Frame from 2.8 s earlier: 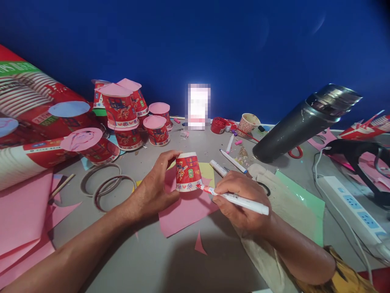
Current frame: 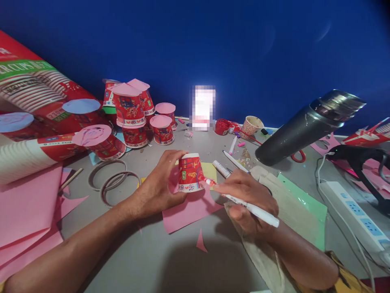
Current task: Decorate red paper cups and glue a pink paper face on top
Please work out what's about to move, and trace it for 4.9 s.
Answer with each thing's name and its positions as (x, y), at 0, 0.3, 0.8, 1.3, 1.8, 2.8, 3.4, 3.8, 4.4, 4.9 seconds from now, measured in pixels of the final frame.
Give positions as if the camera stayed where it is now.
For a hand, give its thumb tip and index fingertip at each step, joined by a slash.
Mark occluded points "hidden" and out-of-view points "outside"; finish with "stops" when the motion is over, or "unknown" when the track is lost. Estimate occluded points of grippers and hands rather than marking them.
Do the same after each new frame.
red patterned paper cup: (191, 173) (190, 174) (191, 174) (191, 175) (191, 175) (191, 173) (191, 175) (192, 175) (192, 174) (195, 165)
white marker with red tip: (241, 203) (236, 206) (231, 206) (232, 205) (233, 205) (236, 203) (235, 204) (232, 204) (242, 195) (234, 183)
left hand: (187, 188)/(190, 156) (186, 187)/(192, 157) (185, 188)/(191, 158) (187, 187)/(192, 158) (186, 187)/(192, 158) (184, 187)/(192, 158) (187, 188)/(192, 158) (187, 188)/(193, 159) (184, 187)/(190, 156) (194, 186)/(185, 150)
right hand: (230, 208)/(212, 191) (215, 199)/(212, 200) (212, 200)/(210, 203) (212, 199)/(211, 202) (213, 199)/(211, 203) (217, 197)/(214, 201) (215, 198)/(213, 202) (213, 200)/(212, 204) (223, 190)/(218, 190) (219, 182)/(220, 176)

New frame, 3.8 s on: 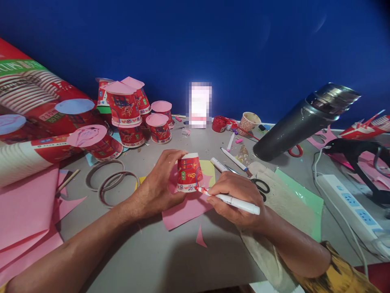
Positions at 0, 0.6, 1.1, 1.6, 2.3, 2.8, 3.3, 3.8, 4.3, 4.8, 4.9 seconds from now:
red patterned paper cup: (190, 173) (190, 172) (193, 163) (196, 169) (192, 169) stops
white marker with red tip: (229, 200) (239, 191) (231, 179) (227, 188) (243, 187) (239, 191) (239, 189) (238, 189) (239, 189) stops
left hand: (186, 186)/(190, 156) (183, 185)/(188, 154) (192, 183)/(182, 148) (194, 193)/(187, 149) (184, 188)/(186, 152) (183, 188)/(187, 153) stops
right hand: (211, 196)/(209, 200) (221, 186)/(215, 187) (217, 179)/(217, 173) (216, 181)/(212, 182) (225, 184)/(222, 187) (221, 188)/(217, 190) (222, 186)/(219, 187) (221, 186)/(218, 188) (221, 186)/(219, 189) (225, 184)/(221, 187) (224, 184)/(221, 188)

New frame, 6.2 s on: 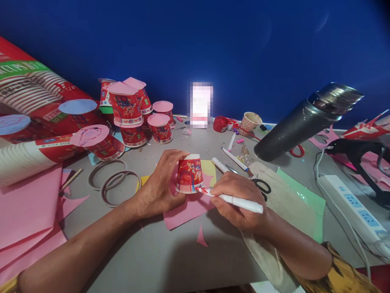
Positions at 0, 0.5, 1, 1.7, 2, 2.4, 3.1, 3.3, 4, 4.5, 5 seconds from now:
red patterned paper cup: (190, 174) (191, 174) (191, 174) (191, 174) (192, 175) (192, 175) (194, 164) (197, 167) (192, 166) stops
white marker with red tip: (231, 199) (232, 197) (233, 195) (234, 194) (230, 197) (230, 196) (231, 180) (232, 183) (247, 175) (246, 180) (240, 191)
left hand: (181, 187)/(191, 157) (181, 188)/(191, 157) (181, 188)/(191, 159) (182, 188)/(191, 159) (183, 189)/(192, 160) (183, 188)/(191, 160) (193, 184)/(184, 149) (196, 190)/(189, 152) (185, 183)/(182, 148) (183, 181)/(181, 148) (180, 183)/(185, 150)
right hand: (214, 197)/(210, 199) (215, 194)/(213, 198) (216, 191)/(213, 196) (217, 192)/(213, 196) (214, 195)/(211, 199) (215, 193)/(213, 199) (216, 180)/(218, 173) (217, 180)/(218, 177) (235, 173)/(228, 166) (226, 178)/(224, 178) (220, 187)/(216, 190)

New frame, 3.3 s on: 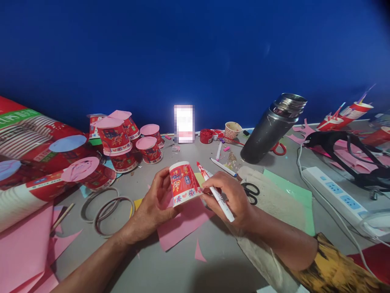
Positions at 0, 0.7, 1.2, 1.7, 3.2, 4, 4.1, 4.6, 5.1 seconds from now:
white marker with red tip: (216, 193) (226, 183) (226, 188) (221, 200) (218, 201) (216, 203) (218, 204) (216, 203) (226, 193)
left hand: (185, 205)/(177, 170) (178, 199)/(171, 167) (175, 199)/(170, 167) stops
right hand: (203, 192)/(202, 189) (216, 183)/(209, 179) (210, 190)/(207, 190) (204, 199)/(201, 202) (202, 203)/(199, 204) (200, 204)/(198, 207) (200, 203)/(199, 207) (200, 203)/(198, 208) (209, 192)/(206, 195)

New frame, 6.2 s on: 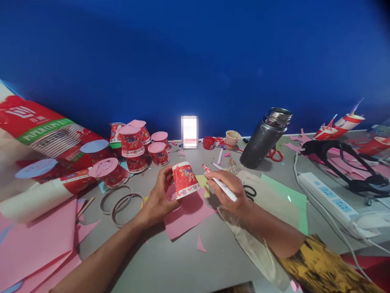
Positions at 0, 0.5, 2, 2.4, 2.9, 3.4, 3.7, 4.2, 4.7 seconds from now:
white marker with red tip: (220, 183) (213, 191) (221, 184) (218, 188) (212, 197) stops
left hand: (187, 194)/(176, 168) (188, 198)/(179, 168) (174, 197)/(179, 168) (178, 196)/(181, 168) stops
right hand: (209, 182)/(204, 178) (203, 190)/(201, 188) (204, 186)/(207, 187) (203, 191)/(204, 191) (200, 198)/(195, 198) (200, 197)/(194, 198) (202, 195)/(196, 196) (202, 195)/(197, 195) (200, 196)/(195, 197)

